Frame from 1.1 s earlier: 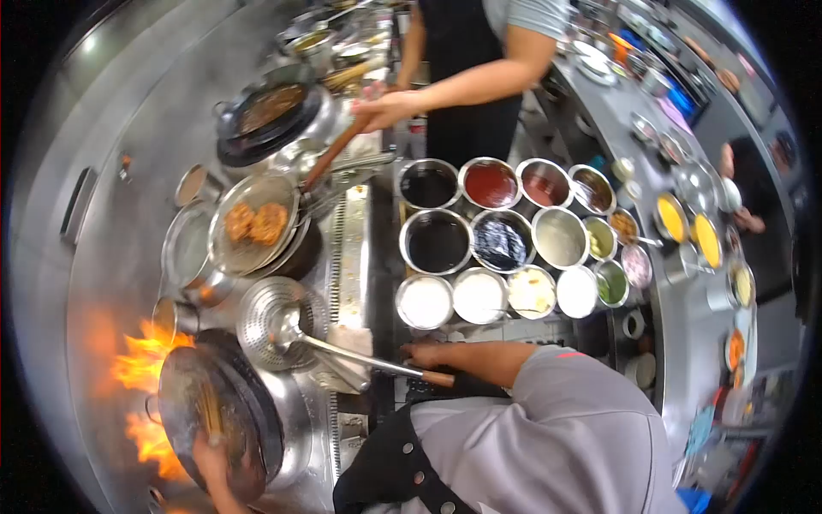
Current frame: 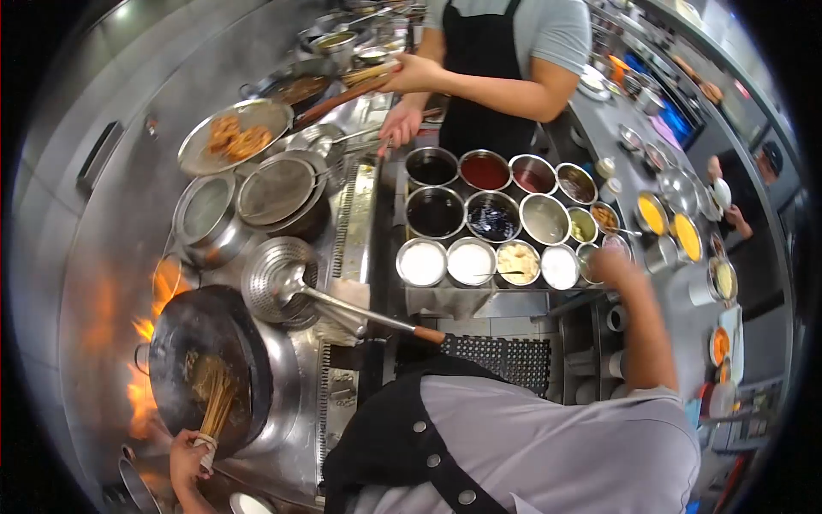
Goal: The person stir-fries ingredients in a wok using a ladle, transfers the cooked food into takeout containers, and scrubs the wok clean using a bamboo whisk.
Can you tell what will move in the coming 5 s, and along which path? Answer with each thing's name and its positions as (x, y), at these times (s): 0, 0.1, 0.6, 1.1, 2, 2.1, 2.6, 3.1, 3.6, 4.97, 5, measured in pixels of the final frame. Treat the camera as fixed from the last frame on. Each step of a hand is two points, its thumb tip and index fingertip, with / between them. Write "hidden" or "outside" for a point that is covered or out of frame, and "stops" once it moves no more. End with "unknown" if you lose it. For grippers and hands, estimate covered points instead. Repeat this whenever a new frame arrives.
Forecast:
bamboo whisk: (214, 414) (217, 429) (226, 419) (215, 409) (199, 396) (184, 374) (183, 398) (204, 429) (180, 351) (202, 427) (210, 423)
dark gray cloth: hidden hidden outside outside outside outside outside outside (334, 509) (312, 513) (312, 513)
left hand: (209, 450)/(200, 441) (213, 465)/(205, 457) (267, 439)/(263, 426) outside outside outside outside outside (354, 508)/(329, 511) outside/(314, 506) outside/(314, 506)
right hand: (587, 274)/(594, 268) (645, 265)/(650, 260) (257, 416)/(258, 433) (207, 377)/(201, 375) (200, 383)/(201, 375) (188, 362)/(191, 357) (193, 390)/(189, 385) (206, 418)/(196, 414) (199, 347)/(194, 340) (210, 402)/(205, 401) (219, 400)/(214, 400)

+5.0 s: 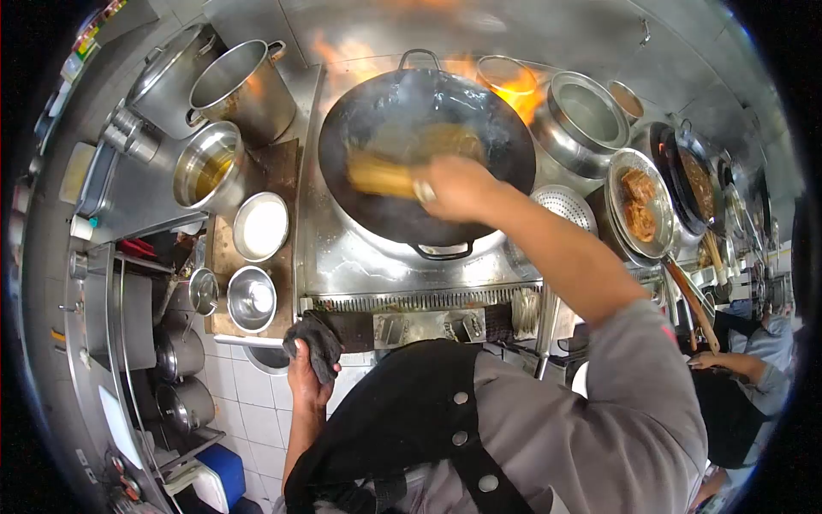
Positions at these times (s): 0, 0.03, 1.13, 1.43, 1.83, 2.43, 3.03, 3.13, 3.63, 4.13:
bamboo whisk: (392, 179) (403, 191) (492, 123) (424, 184) (432, 170) (476, 116) (441, 124) (429, 175) (405, 145) (509, 191)
dark gray cloth: (316, 342) (315, 342) (416, 253) (416, 256) (416, 255) (422, 252) (423, 253) (423, 253) (425, 255) (387, 278)
left hand: (294, 338)/(316, 327) (293, 338)/(315, 327) (411, 235)/(412, 238) (411, 237)/(411, 239) (414, 235)/(412, 237) (412, 235)/(411, 237) (408, 233)/(408, 237) (411, 233)/(411, 236) (411, 234)/(410, 236) (375, 244)/(363, 219)
right hand: (437, 192)/(432, 181) (446, 207)/(439, 196) (519, 151)/(512, 136) (462, 207)/(451, 186) (464, 190)/(453, 171) (501, 148)/(499, 133) (468, 154)/(462, 144) (467, 198)/(456, 185) (436, 173)/(431, 161) (534, 248)/(535, 219)

